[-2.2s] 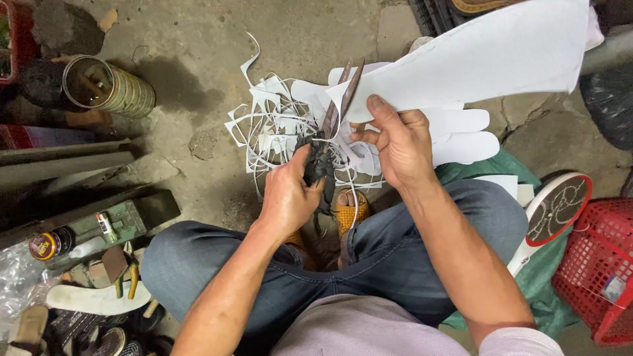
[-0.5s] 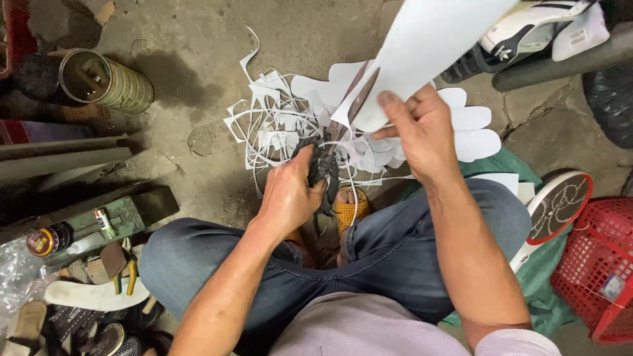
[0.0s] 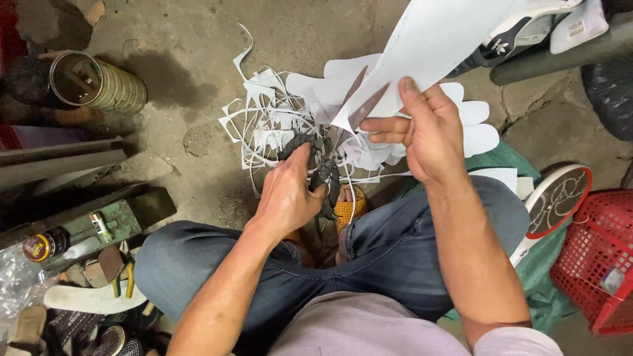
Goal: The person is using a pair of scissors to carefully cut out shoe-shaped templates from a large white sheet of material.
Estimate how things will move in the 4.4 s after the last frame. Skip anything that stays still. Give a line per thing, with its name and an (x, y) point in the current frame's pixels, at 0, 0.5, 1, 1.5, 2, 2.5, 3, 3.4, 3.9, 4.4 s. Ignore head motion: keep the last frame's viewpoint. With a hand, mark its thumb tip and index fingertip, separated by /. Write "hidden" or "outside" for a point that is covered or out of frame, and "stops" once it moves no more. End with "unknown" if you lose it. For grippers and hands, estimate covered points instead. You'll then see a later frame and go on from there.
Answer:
white insole-shaped sheet: (435, 30) (424, 32) (428, 32) (414, 36) (405, 39) (415, 51) (405, 59) (405, 58) (396, 61) (399, 61)
left hand: (318, 191)/(311, 153) (320, 190)/(314, 153) (317, 183)/(319, 156) (320, 183)/(317, 155) (318, 181)/(316, 154) (311, 184)/(309, 152) stops
right hand: (407, 86)/(398, 92) (399, 89)/(391, 96) (402, 89)/(392, 92) (384, 96)/(381, 109) (375, 102)/(373, 115) (422, 79)/(403, 100) (407, 85)/(399, 111) (414, 81)/(403, 107) (401, 89)/(394, 116) (402, 91)/(394, 121)

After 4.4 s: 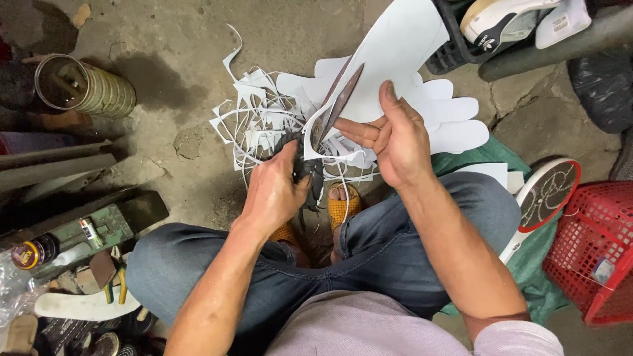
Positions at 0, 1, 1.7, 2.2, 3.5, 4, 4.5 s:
white insole-shaped sheet: (386, 59) (383, 60) (375, 68) (359, 76) (366, 94) (359, 103) (352, 112)
right hand: (390, 90)/(383, 120) (386, 97)/(378, 126) (373, 106)/(355, 115) (360, 112)/(341, 114) (388, 84)/(380, 107) (375, 95)/(362, 105) (363, 103)/(355, 118)

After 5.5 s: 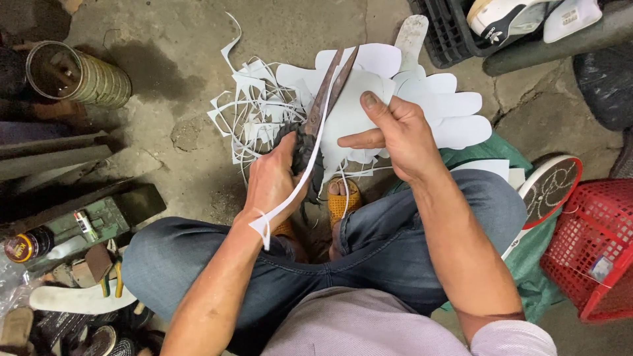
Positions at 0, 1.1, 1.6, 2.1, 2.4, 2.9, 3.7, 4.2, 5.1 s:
large scissors with black wrapped handles: (313, 126) (321, 126) (326, 134) (289, 116) (290, 119) (179, 95) (314, 118) (307, 118) (314, 125)
white insole-shaped sheet: (354, 111) (369, 121) (381, 123) (375, 136) (342, 148) (320, 73) (447, 88) (423, 96) (448, 76)
left hand: (303, 170)/(299, 137) (294, 176)/(298, 148) (298, 185)/(299, 154) (306, 159)/(305, 134) (307, 145)/(297, 128) (244, 109)/(225, 96) (310, 169)/(305, 137) (308, 166)/(299, 133) (305, 170)/(302, 139)
right hand: (366, 99)/(366, 119) (387, 104)/(375, 108) (388, 108)/(380, 112) (371, 119)/(366, 120) (337, 124)/(342, 108) (323, 129)/(311, 126) (388, 92)/(383, 85) (359, 107)/(362, 98) (383, 105)/(384, 92)

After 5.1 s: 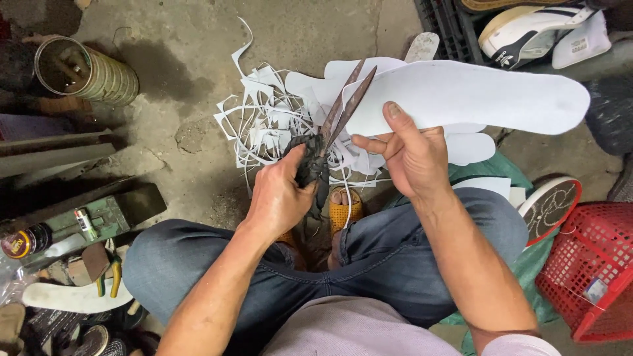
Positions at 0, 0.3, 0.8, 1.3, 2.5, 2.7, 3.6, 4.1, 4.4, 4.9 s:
white insole-shaped sheet: (460, 97) (454, 101) (461, 90) (472, 86) (450, 85) (448, 82) (434, 87) (413, 96) (411, 97) (400, 103)
left hand: (313, 182)/(312, 151) (317, 184)/(308, 146) (312, 188)/(303, 145) (307, 190)/(309, 155) (310, 191)/(313, 162) (312, 188)/(315, 161) (313, 192)/(314, 163) stops
right hand: (394, 121)/(395, 108) (384, 115)/(381, 105) (389, 119)/(385, 109) (393, 118)/(388, 104) (386, 131)/(379, 122) (392, 131)/(384, 126) (402, 114)/(390, 116) (382, 124)/(371, 127) (385, 120)/(374, 123) (402, 109)/(389, 114)

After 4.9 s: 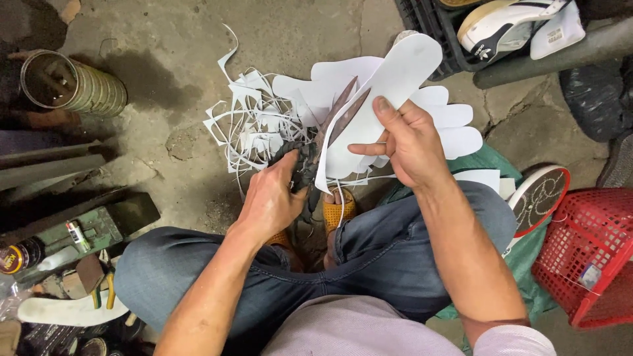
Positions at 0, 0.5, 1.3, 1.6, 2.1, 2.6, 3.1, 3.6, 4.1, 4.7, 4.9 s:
white insole-shaped sheet: (381, 99) (375, 101) (366, 113) (362, 117) (362, 117) (362, 117) (357, 117) (359, 114) (355, 115) (357, 124) (354, 126)
right hand: (383, 104)/(371, 109) (377, 103)/(365, 108) (386, 98)/(384, 114) (382, 100)/(377, 114) (384, 99)/(382, 117) (381, 99)/(382, 121) (368, 105)/(368, 125) (365, 109)/(364, 127) (361, 114)/(360, 129) (370, 112)/(367, 117) (364, 115)/(362, 116)

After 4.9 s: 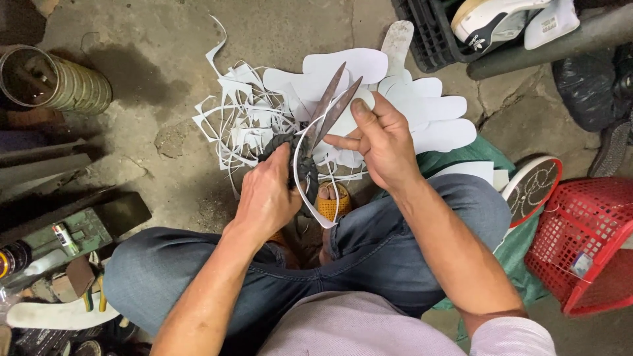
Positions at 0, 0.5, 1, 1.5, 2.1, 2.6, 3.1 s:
large scissors with black wrapped handles: (312, 133) (313, 135) (313, 136) (316, 136) (297, 126) (288, 155) (277, 197)
white insole-shaped sheet: (346, 121) (346, 124) (345, 130) (344, 136) (359, 140) (387, 115) (388, 166)
left hand: (294, 191)/(288, 157) (287, 191)/(289, 155) (294, 188)/(290, 153) (294, 189)/(294, 157) (284, 181)/(280, 147) (270, 183)/(262, 172) (269, 222)/(255, 214)
right hand: (357, 109)/(354, 110) (360, 106)/(355, 109) (352, 106)/(347, 114) (355, 110)/(348, 117) (385, 88)/(375, 82) (451, 64)/(441, 51) (401, 133)/(401, 123)

